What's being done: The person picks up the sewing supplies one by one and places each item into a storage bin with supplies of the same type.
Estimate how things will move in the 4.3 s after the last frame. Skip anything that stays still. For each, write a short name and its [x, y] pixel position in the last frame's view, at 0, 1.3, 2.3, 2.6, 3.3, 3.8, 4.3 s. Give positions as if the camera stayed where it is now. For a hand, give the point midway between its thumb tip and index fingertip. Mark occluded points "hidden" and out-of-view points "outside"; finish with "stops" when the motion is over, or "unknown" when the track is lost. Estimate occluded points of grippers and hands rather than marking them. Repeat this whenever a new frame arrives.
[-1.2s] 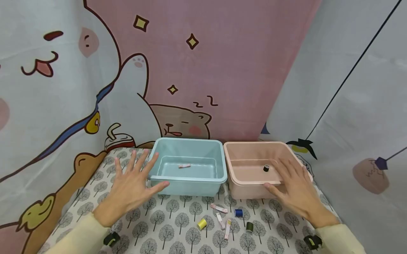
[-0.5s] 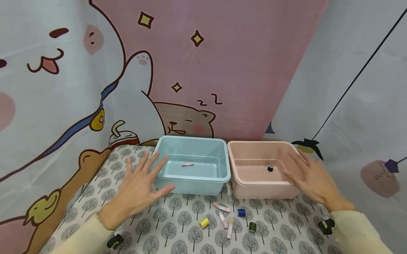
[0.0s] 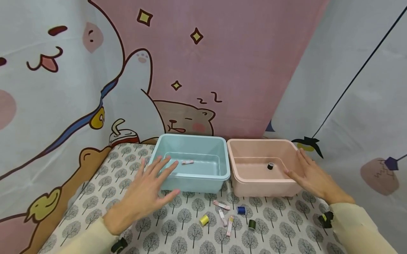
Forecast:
yellow thread spool: [205, 220] [205, 220] [204, 220] [204, 220] [206, 219] [212, 214] [223, 202]
left hand: [183, 177] [215, 214] [212, 222] [211, 222] [213, 220] [218, 216] [230, 204]

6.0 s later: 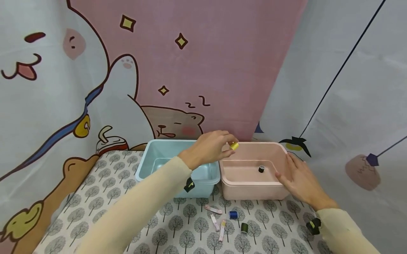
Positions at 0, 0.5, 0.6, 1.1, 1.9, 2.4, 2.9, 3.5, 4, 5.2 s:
yellow thread spool: [235, 146] [242, 144] [242, 144] [233, 166] stops
left hand: [240, 149] [248, 146] [248, 146] [246, 147] [239, 158] [237, 176] [231, 196] [223, 219] [220, 222] [216, 224]

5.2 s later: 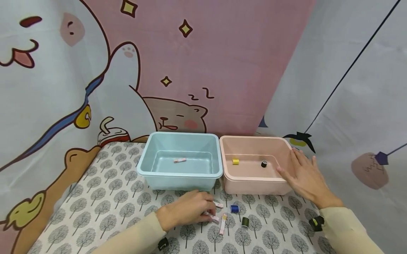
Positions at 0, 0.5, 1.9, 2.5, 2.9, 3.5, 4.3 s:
small pink and white needle tube: [212, 217] [211, 214] [211, 193] [207, 171] [202, 156] [196, 138] [201, 131]
left hand: [218, 219] [215, 216] [216, 196] [212, 174] [207, 158] [201, 140] [206, 133]

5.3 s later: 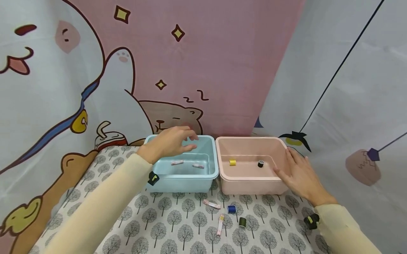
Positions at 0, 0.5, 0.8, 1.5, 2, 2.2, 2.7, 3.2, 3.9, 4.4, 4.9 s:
left hand: [201, 145] [208, 163] [214, 176] [218, 200] [220, 207] [220, 208] [220, 208] [221, 210] [219, 213] stops

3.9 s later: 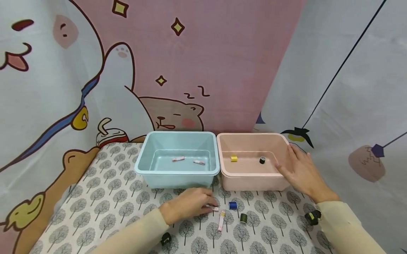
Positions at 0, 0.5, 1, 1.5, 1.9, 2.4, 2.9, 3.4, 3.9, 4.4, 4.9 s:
small pink and white needle tube: [212, 208] [212, 208] [212, 205] [212, 204] [217, 202] [217, 194] [214, 181] [210, 172] [206, 162] [201, 148] [201, 136]
left hand: [220, 210] [220, 210] [218, 208] [220, 207] [224, 204] [224, 196] [222, 183] [218, 174] [214, 164] [208, 150] [207, 139]

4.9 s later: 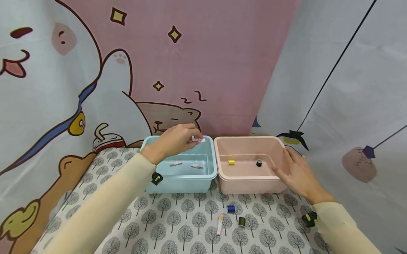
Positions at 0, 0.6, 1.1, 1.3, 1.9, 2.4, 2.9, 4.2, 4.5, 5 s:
small pink and white needle tube: [198, 140] [199, 135] [200, 135] [197, 161] stops
left hand: [205, 142] [205, 138] [206, 136] [206, 136] [209, 141] [216, 157] [223, 172] [230, 218] [231, 224] [228, 225]

